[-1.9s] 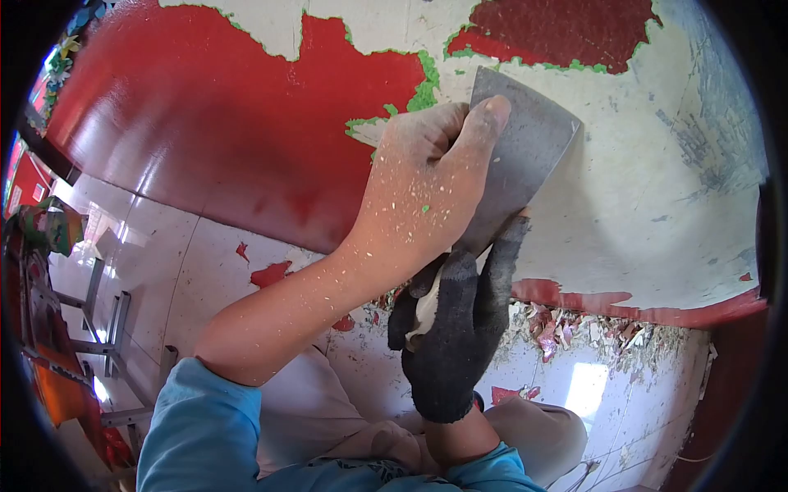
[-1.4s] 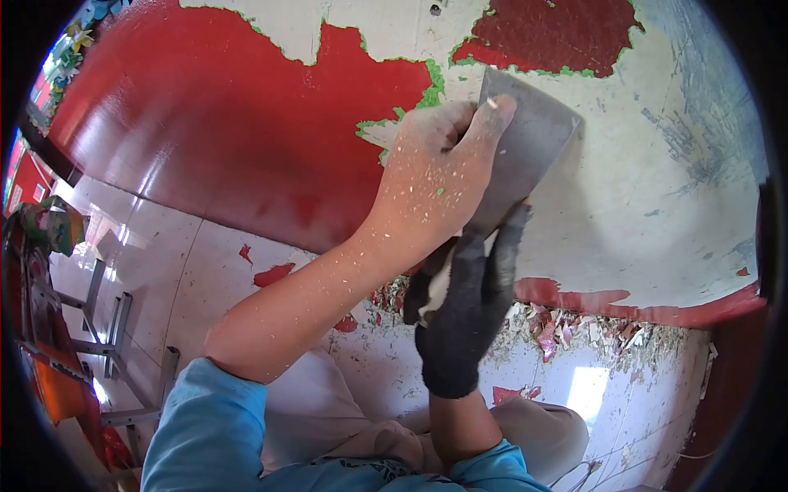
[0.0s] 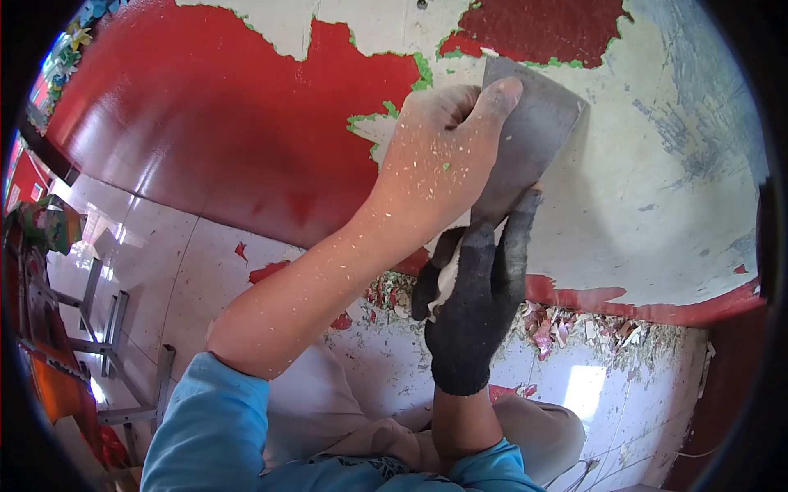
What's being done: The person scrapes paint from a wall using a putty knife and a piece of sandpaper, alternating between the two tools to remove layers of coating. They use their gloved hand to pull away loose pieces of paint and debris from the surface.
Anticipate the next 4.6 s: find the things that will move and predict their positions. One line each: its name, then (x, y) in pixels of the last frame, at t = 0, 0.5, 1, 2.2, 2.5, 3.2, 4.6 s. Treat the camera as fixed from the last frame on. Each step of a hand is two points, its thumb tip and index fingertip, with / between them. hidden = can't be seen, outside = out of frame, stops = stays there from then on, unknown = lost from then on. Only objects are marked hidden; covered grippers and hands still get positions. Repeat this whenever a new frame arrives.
wide metal putty knife with pale handle: (508, 170) (520, 166) (509, 183) (503, 173) (510, 169) (485, 177) (488, 114)
left hand: (510, 94)/(499, 123) (514, 79)/(483, 140) (508, 115)/(494, 159) (498, 94)/(475, 160) (505, 98)/(505, 132) (478, 102)/(452, 164) (473, 37)/(478, 80)
right hand: (480, 229)/(514, 193) (500, 224)/(526, 183) (463, 244)/(475, 210) (470, 235)/(510, 197) (471, 237)/(516, 196) (446, 239)/(491, 201) (466, 193)/(502, 145)

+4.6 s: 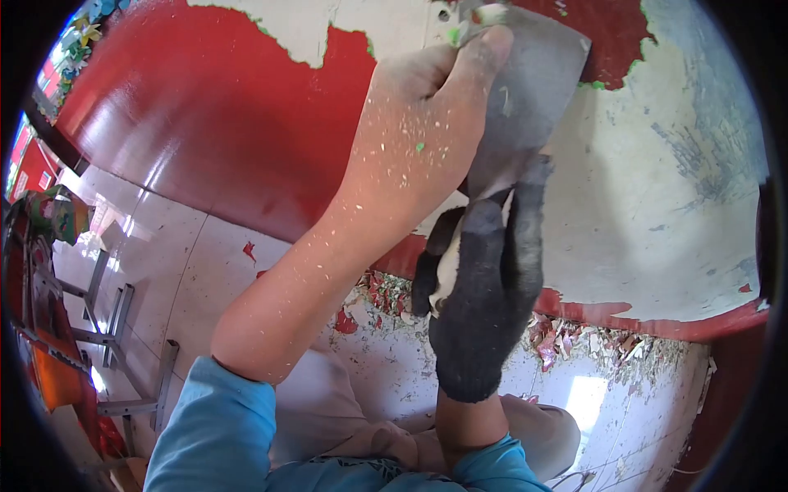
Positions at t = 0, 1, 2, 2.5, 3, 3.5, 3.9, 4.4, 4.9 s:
wide metal putty knife with pale handle: (507, 133) (511, 200) (496, 195) (534, 196) (534, 194) (538, 189) (540, 199) (549, 197) (548, 204)
left hand: (495, 53)/(498, 97) (522, 169)/(479, 185) (497, 144)/(480, 180) (538, 126)/(537, 185) (539, 125)/(516, 187) (558, 125)/(520, 169) (550, 126)/(518, 180) (573, 118)/(532, 169) (554, 136)/(524, 184)
right hand: (482, 213)/(519, 164) (474, 264)/(517, 223) (447, 254)/(486, 215) (487, 273)/(515, 224) (496, 271)/(536, 223) (503, 265)/(546, 215) (499, 266)/(541, 219) (517, 263)/(556, 216) (515, 269)/(547, 225)

